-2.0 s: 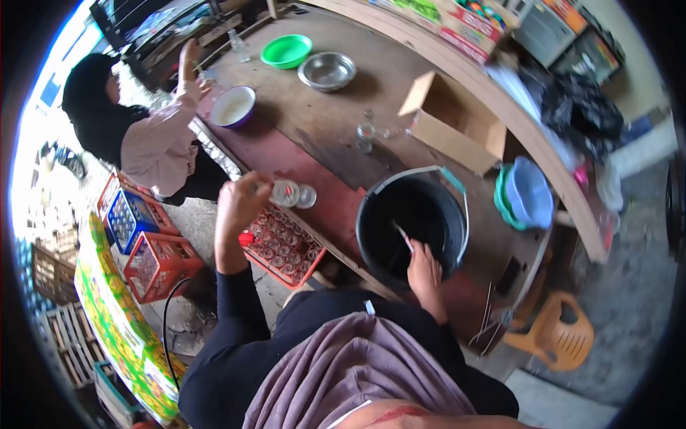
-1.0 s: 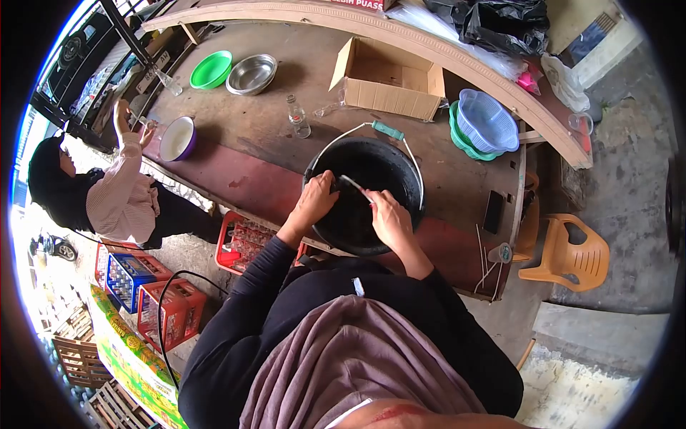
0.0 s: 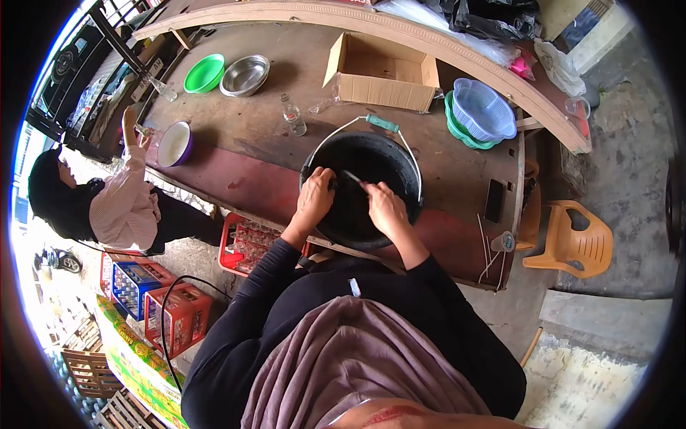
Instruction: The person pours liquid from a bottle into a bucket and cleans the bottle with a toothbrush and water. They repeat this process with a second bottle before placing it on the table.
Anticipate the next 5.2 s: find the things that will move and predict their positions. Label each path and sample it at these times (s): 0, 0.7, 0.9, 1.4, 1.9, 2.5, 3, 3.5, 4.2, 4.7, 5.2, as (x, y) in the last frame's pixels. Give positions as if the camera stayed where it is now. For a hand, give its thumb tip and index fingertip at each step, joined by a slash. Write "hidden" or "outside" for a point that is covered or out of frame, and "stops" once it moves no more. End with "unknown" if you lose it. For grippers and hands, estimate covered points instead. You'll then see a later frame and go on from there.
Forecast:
pink and white toothbrush: (360, 183) (368, 183) (358, 186) (363, 188) (371, 186) (374, 184) (359, 184) (363, 186) (373, 189) (401, 180) (390, 175)
clear glass soda bottle: (333, 183) (339, 186) (340, 184) (347, 187) (349, 188) (347, 185) (344, 184) (343, 184) (347, 181) (365, 189) (372, 190)
left hand: (331, 187)/(333, 174) (337, 188)/(338, 178) (339, 187)/(337, 177) (338, 190)/(338, 177) (339, 189)/(338, 178) (341, 191)/(339, 177) (340, 189)/(340, 175) (340, 186)/(339, 173) (346, 180)/(341, 160) (374, 184)/(368, 158) (378, 193)/(379, 166)
right hand: (372, 193)/(366, 183) (379, 193)/(373, 182) (370, 196)/(363, 185) (377, 197)/(372, 186) (381, 196)/(378, 183) (382, 194)/(378, 180) (374, 196)/(368, 182) (374, 195)/(373, 187) (382, 197)/(380, 188) (425, 187)/(417, 177) (395, 162)/(395, 163)

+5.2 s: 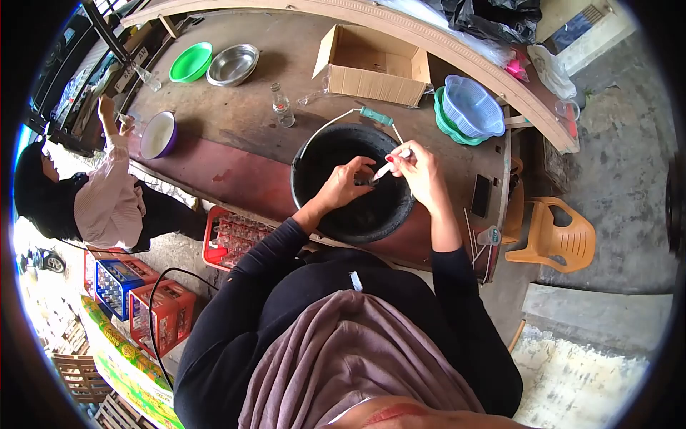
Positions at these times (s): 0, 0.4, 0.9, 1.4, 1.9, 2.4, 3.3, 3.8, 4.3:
pink and white toothbrush: (386, 168) (375, 169) (385, 160) (373, 168) (379, 163) (375, 168) (364, 180) (368, 164) (360, 170)
clear glass soda bottle: (366, 182) (365, 182) (362, 178) (361, 181) (359, 179) (357, 181) (355, 189) (349, 180) (353, 183)
left hand: (371, 185)/(373, 159) (373, 187)/(366, 165) (360, 183)/(364, 163) (361, 185)/(365, 164) (366, 187)/(366, 165) (360, 187)/(360, 169) (360, 197)/(358, 177) (354, 182)/(353, 164) (357, 189)/(355, 171)
right hand: (391, 155)/(392, 157) (375, 152)/(377, 160) (405, 133)/(403, 141) (382, 146)/(380, 152) (393, 141)/(389, 146) (394, 147)/(388, 153) (367, 164)/(366, 170) (383, 141)/(379, 145) (363, 147)/(362, 154)

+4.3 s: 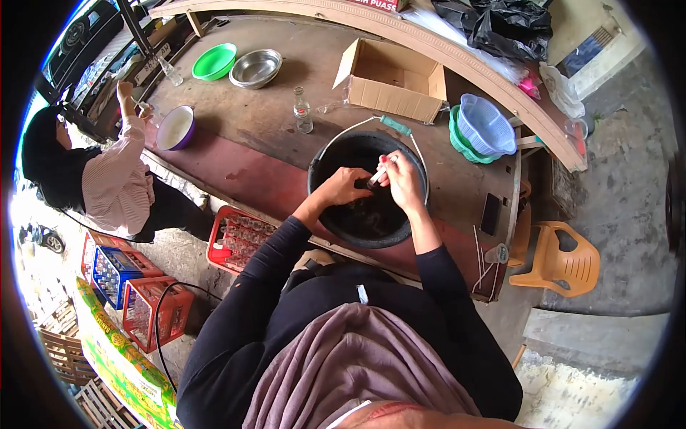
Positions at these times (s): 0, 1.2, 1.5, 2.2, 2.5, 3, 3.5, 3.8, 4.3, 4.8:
pink and white toothbrush: (377, 175) (377, 174) (376, 173) (387, 184) (378, 179) (360, 183) (368, 184) (367, 184) (373, 188) (375, 196)
clear glass soda bottle: (369, 189) (367, 184) (366, 185) (342, 190) (345, 183) (341, 182) (337, 183) (339, 181) (345, 184) (348, 203)
left hand: (373, 195)/(371, 177) (370, 188)/(368, 170) (372, 192)/(367, 173) (344, 183)/(338, 170) (339, 188)/(333, 176) (339, 185)/(333, 174) (337, 186)/(336, 173) (341, 182)/(335, 170) (343, 185)/(334, 175) (340, 215)/(336, 205)
right hand: (382, 153)/(380, 160) (378, 156)/(376, 161) (382, 153)/(380, 158) (397, 188)/(397, 183) (393, 186)/(391, 179) (376, 197)/(373, 190) (385, 195)/(379, 185) (381, 198)/(374, 185) (384, 202)/(380, 191) (391, 207)/(382, 196)

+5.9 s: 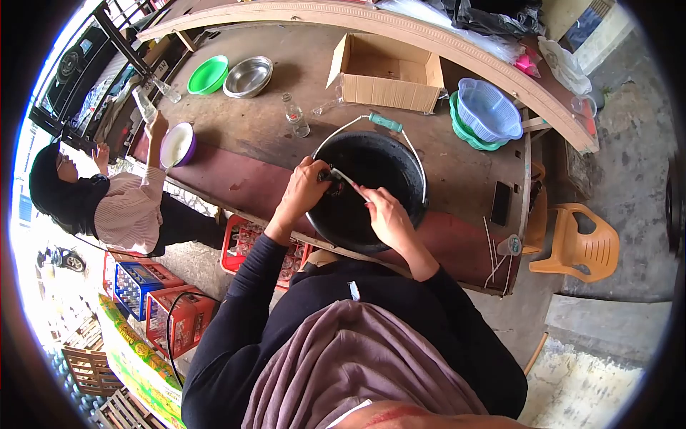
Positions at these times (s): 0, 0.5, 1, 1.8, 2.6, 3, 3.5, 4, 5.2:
pink and white toothbrush: (354, 184) (361, 185) (365, 194) (359, 182) (367, 179) (375, 175) (406, 169) hidden (403, 167)
clear glass soda bottle: (331, 180) (331, 184) (335, 189) (333, 178) (312, 174) (336, 181) (368, 165) (379, 166) (349, 165)
left hand: (330, 178)/(326, 167) (332, 164)/(316, 167) (327, 182)/(330, 171) (332, 155)/(318, 156) (299, 162)/(297, 152) (338, 179)/(337, 164) (370, 170)/(368, 158) (380, 167)/(376, 159) (324, 142)/(317, 131)
right hand: (371, 200)/(363, 186) (376, 202)/(368, 186) (379, 207)/(371, 194) (375, 199)/(370, 183) (382, 193)/(373, 179) (389, 191)/(383, 178) (418, 188)/(416, 173) unknown

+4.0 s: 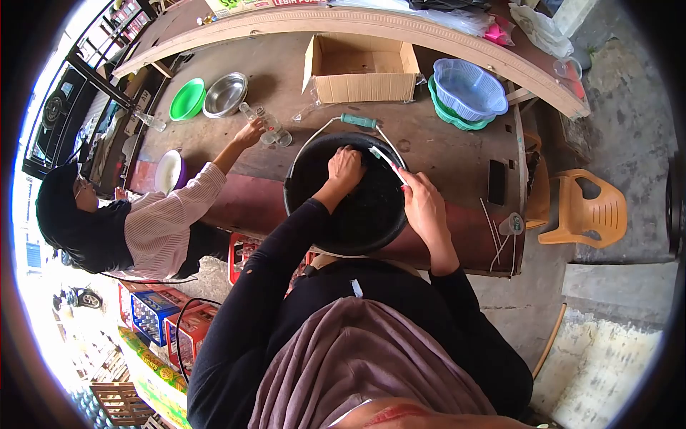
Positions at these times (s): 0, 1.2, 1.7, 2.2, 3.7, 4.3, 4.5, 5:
pink and white toothbrush: hidden (382, 163) (382, 163) (404, 151) (350, 191) (355, 188) (360, 191) (339, 187)
clear glass soda bottle: (361, 164) (320, 173) (338, 175) (369, 177) (305, 188) (308, 186) (313, 189) (321, 187)
left hand: (363, 165)/(358, 158) (292, 155)/(284, 146) (281, 150)/(287, 154) (313, 172)/(317, 173) (297, 186)/(291, 174) (283, 177)/(277, 178) (294, 180)/(287, 183) (315, 192)/(311, 179)

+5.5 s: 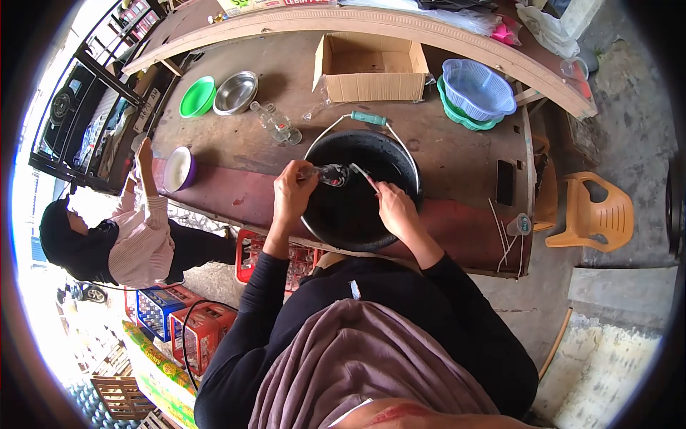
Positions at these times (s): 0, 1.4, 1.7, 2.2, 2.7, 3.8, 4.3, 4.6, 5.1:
pink and white toothbrush: (369, 179) (366, 170) (366, 169) (373, 170) (390, 169) (369, 181) (370, 196) (380, 180) (359, 183)
clear glass soda bottle: (328, 175) (251, 136) (254, 126) stops
clear glass soda bottle: hidden hidden hidden hidden hidden (240, 246) (277, 199) (334, 181) (334, 181)
left hand: (313, 169)/(303, 163) (240, 121)/(235, 115) (242, 110)/(238, 105) (234, 116)/(225, 105) (262, 262)/(258, 260) (254, 254)/(250, 253) (241, 192)/(246, 184) (328, 174)/(327, 165) (336, 185)/(328, 175)
right hand: (380, 191)/(378, 186) (385, 188)/(382, 173) (385, 187)/(382, 172) (389, 186)/(385, 174) (399, 188)/(398, 175) (384, 190)/(381, 181) (385, 193)/(383, 195) (390, 186)/(389, 187) (374, 192)/(373, 189)

